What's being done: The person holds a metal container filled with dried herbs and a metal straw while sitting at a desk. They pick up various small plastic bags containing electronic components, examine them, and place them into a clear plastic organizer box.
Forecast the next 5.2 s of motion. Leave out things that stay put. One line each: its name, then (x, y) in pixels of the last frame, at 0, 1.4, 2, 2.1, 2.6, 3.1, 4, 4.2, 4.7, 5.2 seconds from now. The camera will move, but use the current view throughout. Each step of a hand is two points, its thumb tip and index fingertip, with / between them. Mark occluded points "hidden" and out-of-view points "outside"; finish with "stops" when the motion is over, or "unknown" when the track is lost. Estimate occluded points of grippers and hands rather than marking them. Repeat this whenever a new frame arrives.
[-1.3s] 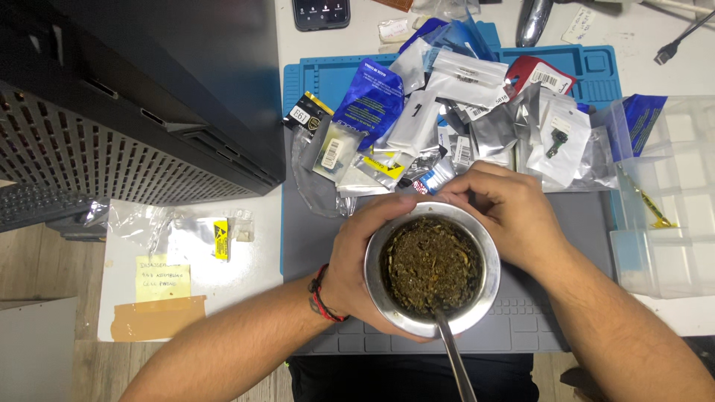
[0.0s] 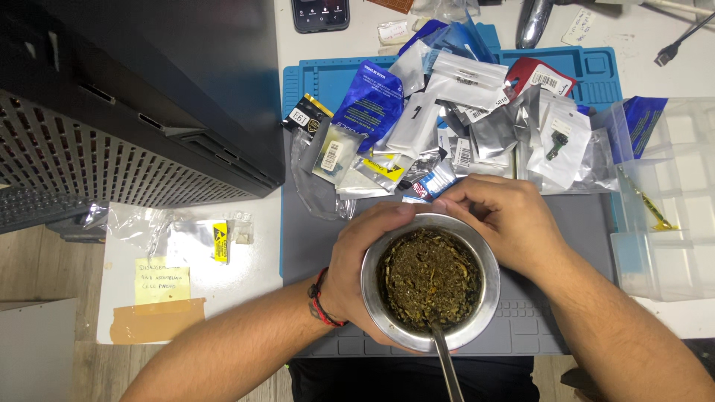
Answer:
metal mate cup with herbs and straw: (430, 280) (432, 292) (432, 294) (432, 294) (435, 295) (432, 251) (433, 241) (436, 243) (442, 243) (428, 254)
left hand: (436, 344)/(408, 215) (415, 347)/(412, 231) (417, 344)/(413, 232) (413, 342)/(411, 231) (413, 348)/(413, 232) (441, 312)/(402, 182) (447, 301)/(403, 171) (448, 307)/(405, 169) (458, 311)/(405, 160) (434, 312)/(403, 183)
right hand: (438, 207)/(439, 209) (439, 205)/(439, 209) (437, 208)/(438, 209) (436, 209)/(436, 209) (439, 207)/(439, 208) (452, 212)/(449, 208) (439, 256)/(439, 212) (443, 245)/(440, 209) (443, 257)/(448, 207) (435, 246)/(440, 211)

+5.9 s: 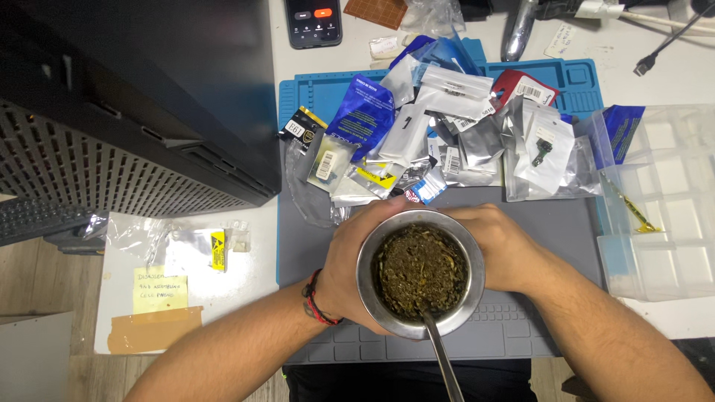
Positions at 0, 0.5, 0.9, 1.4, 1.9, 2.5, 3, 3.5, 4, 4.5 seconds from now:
metal mate cup with herbs and straw: (421, 272) (420, 275) (414, 276) (414, 283) (414, 281) (414, 281) (415, 283) (415, 284) (415, 286) (418, 291)
left hand: (422, 327)/(403, 204) (415, 330)/(401, 205) (403, 334)/(393, 208) (398, 338)/(376, 209) (407, 338)/(390, 208) (392, 343)/(392, 214) (391, 342)/(393, 217) (400, 341)/(396, 216) (394, 343)/(395, 217) (395, 345)/(401, 222)
right hand: (426, 256)/(444, 253) (429, 259)/(453, 255) (426, 256)/(448, 253) (422, 235)/(419, 221) (425, 230)/(426, 218) (425, 232)/(422, 221) (436, 223)/(464, 232) (431, 225)/(438, 229) (438, 228)/(438, 230) (431, 219)/(438, 230)

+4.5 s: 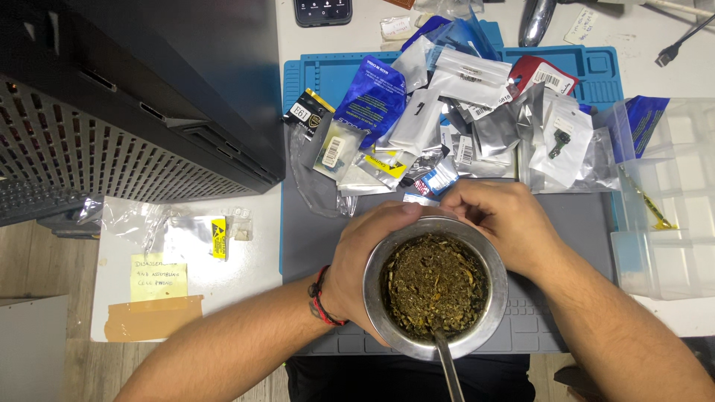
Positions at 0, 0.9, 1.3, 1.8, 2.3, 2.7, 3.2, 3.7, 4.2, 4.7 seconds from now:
metal mate cup with herbs and straw: (435, 287) (438, 295) (427, 241) (426, 221) (434, 220) (442, 230) (445, 239) (431, 260) (434, 267) (435, 279)
left hand: (409, 343)/(417, 215) (415, 343)/(416, 221) (439, 310)/(396, 171) (444, 283)/(416, 155) (450, 287)/(407, 156) (451, 287)/(428, 167) (445, 291)/(426, 172) (428, 308)/(420, 204) (430, 300)/(414, 198) (430, 301)/(418, 203)
right hand: (443, 211)/(450, 223) (436, 214)/(448, 222) (453, 217)/(442, 209) (446, 249)/(438, 214) (450, 240)/(463, 226) (459, 219)/(482, 235) (454, 231)/(478, 236) (447, 266)/(457, 243) (428, 242)/(430, 216) (431, 233)/(430, 217)

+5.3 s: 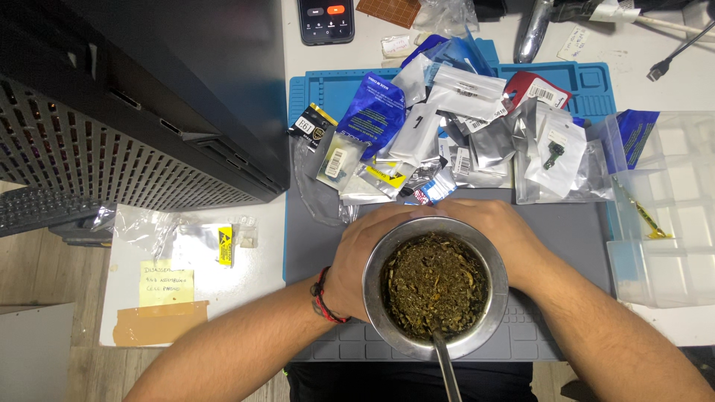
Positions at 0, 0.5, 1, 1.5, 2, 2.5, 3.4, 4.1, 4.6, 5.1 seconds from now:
metal mate cup with herbs and straw: (435, 287) (436, 295) (437, 295) (417, 240) (430, 230) (441, 233) (423, 273) (430, 279) (432, 283) (432, 285)
left hand: (431, 305)/(425, 217) (423, 305)/(418, 225) (425, 311)/(422, 228) (426, 289)/(386, 183) (441, 276)/(403, 170) (447, 284)/(420, 177) (423, 305)/(404, 205) (424, 298)/(412, 211) (429, 302)/(413, 214) (429, 311)/(414, 215)
right hand: (429, 242)/(432, 228) (431, 240)/(436, 233) (426, 240)/(432, 234) (435, 237)/(444, 223) (432, 248)/(444, 227) (435, 240)/(455, 235) (429, 238)/(434, 219) (433, 241)/(436, 222) (430, 240)/(432, 224) (432, 238)/(430, 226)

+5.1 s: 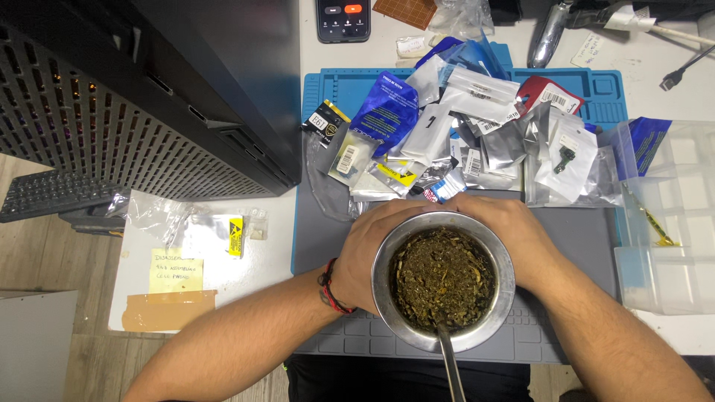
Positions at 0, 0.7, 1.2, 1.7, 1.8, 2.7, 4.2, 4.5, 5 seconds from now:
metal mate cup with herbs and straw: (444, 280) (445, 282) (447, 286) (446, 286) (446, 286) (447, 288) (446, 291) (435, 261) (437, 250)
left hand: (439, 306)/(428, 211) (439, 311)/(428, 214) (446, 311)/(434, 219) (438, 308)/(430, 219) (439, 312)/(430, 218) (443, 315)/(432, 219) (443, 311)/(430, 220) (434, 301)/(413, 199) (445, 297)/(413, 193)

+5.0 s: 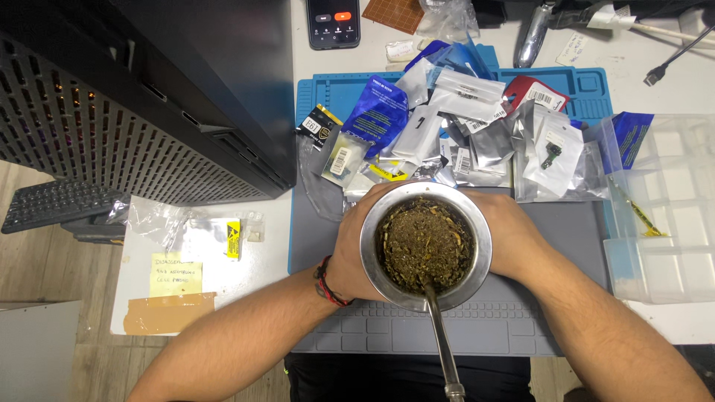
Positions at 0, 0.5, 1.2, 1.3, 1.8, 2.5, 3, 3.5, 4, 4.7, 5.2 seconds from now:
metal mate cup with herbs and straw: (426, 246) (431, 261) (432, 269) (432, 265) (458, 328) outside (435, 396) (126, 331) (82, 290) (92, 272) (84, 291)
left hand: (435, 291)/(401, 192) (432, 301)/(411, 202) (428, 300)/(409, 205) (433, 296)/(411, 203) (466, 377)/(427, 243) outside/(435, 304) outside/(409, 298) (214, 321)/(88, 305) (145, 283)/(46, 280) (169, 284)/(67, 274) (336, 377)/(319, 374)
right hand: (438, 239)/(442, 219) (436, 238)/(436, 217) (431, 232)/(433, 215) (433, 233)/(438, 218) (433, 227)/(430, 225) (431, 222)/(429, 218) (429, 223)/(431, 221) (433, 222)/(431, 218) (435, 219)/(433, 217) (434, 223)/(432, 219) (445, 209)/(441, 200)

